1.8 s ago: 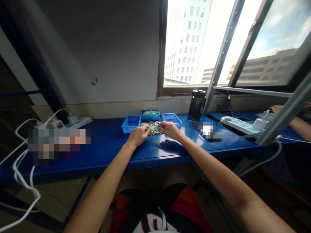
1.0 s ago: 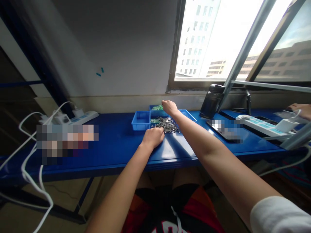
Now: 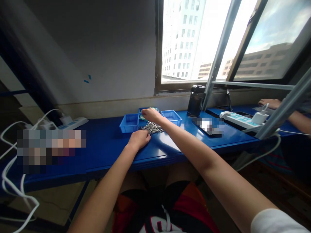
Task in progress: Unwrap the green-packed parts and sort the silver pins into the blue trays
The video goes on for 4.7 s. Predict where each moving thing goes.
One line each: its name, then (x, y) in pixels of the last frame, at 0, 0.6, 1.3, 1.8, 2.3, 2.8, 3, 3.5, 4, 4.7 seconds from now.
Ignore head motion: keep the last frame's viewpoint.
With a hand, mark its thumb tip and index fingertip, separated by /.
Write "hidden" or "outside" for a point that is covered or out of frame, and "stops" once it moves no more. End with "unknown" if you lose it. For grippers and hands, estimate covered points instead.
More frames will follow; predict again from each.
small green plastic packet: (143, 117) (158, 119) (156, 126) (155, 126) (155, 128) (155, 128) (155, 128) (156, 127) (155, 126) (155, 125)
left hand: (149, 135)/(147, 137) (154, 132)/(152, 133) (156, 129)/(154, 129) (156, 129)/(155, 128) (154, 131)/(152, 131) (153, 131)/(154, 130) (154, 130)/(154, 130) (154, 129)/(154, 127) (154, 129)/(154, 127) (150, 126)/(152, 118)
right hand: (145, 115)/(143, 115) (162, 118)/(159, 117) (159, 124)/(157, 123) (158, 128)/(156, 129) (158, 132)/(157, 131) (157, 133)/(158, 132) (157, 132)/(159, 133) (156, 131)/(159, 132) (157, 131)/(160, 133) (158, 123)/(163, 129)

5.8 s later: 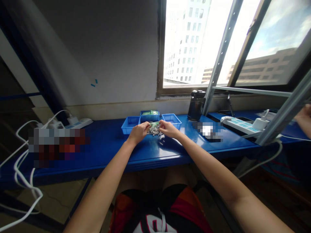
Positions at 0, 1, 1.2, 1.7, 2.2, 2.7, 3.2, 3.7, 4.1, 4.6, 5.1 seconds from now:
left hand: (150, 127)/(151, 127) (152, 129)/(152, 129) (153, 129)/(153, 129) (155, 131)/(156, 130) (150, 130)/(157, 123) (153, 130)/(155, 128) (151, 128)/(151, 129) (152, 129)/(152, 122) (151, 127)/(152, 126) (151, 128)/(151, 128) (152, 128)/(151, 130)

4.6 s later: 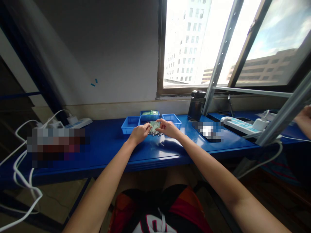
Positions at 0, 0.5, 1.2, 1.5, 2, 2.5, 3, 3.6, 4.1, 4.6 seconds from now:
small green plastic packet: (155, 126) (154, 126) (154, 125) (154, 125) (153, 124) (154, 110) (151, 112) (152, 113) (154, 114) (155, 116)
left hand: (151, 128)/(151, 129) (152, 128)/(151, 130) (154, 130)/(153, 129) (152, 128)/(153, 128) (150, 129)/(152, 128) (141, 125)/(141, 124) (140, 126)/(138, 128) (141, 127)/(140, 129) (142, 129)/(142, 132) (143, 135)/(142, 136)
right hand: (156, 129)/(155, 123) (158, 127)/(158, 126) (157, 127)/(156, 127) (158, 124)/(158, 124) (157, 127)/(155, 127) (159, 110)/(157, 110) (158, 113)/(155, 115) (154, 111)/(152, 111) (158, 114)/(153, 112) (160, 115)/(154, 113)

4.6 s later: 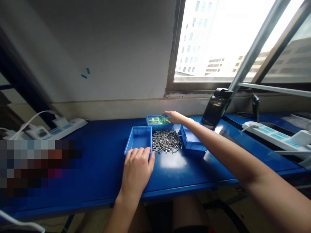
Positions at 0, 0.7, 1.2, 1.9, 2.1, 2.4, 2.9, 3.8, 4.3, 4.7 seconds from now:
empty blue plastic tray: (193, 139) (193, 139) (197, 135) (188, 133) (191, 136) stops
left hand: (153, 153)/(151, 152) (154, 157)/(151, 154) (154, 159)/(151, 154) (156, 163)/(155, 153) (166, 170)/(166, 168) (156, 164)/(155, 166) (155, 166)/(153, 168) (152, 162)/(150, 153) (172, 168)/(172, 167) (169, 168)/(168, 169)
right hand: (170, 118)/(162, 115) (175, 119)/(174, 114) (190, 144)/(190, 138) (188, 146)/(183, 142) (175, 162)/(171, 157) (175, 162)/(171, 157) (175, 163)/(172, 159) (176, 164)/(174, 166) stops

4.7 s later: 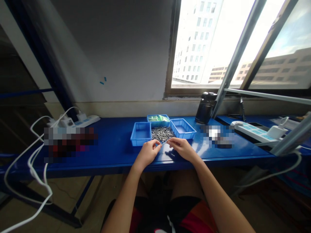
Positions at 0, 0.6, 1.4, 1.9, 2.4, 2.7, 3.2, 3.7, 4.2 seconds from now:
right hand: (169, 143)/(167, 145) (165, 149)/(164, 151) (167, 145)/(167, 148) (167, 147)/(167, 148) (165, 149)/(166, 150) (165, 148)/(164, 149) (164, 148)/(163, 149) (162, 147)/(164, 150) (163, 142)/(165, 147)

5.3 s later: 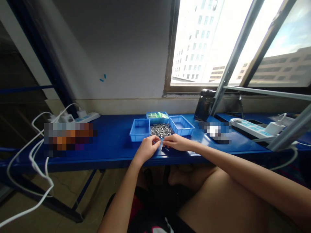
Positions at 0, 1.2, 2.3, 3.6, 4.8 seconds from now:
right hand: (163, 143)/(166, 148) (165, 140)/(164, 143) (168, 138)/(167, 140) (166, 141)/(166, 142) (168, 142)/(167, 144)

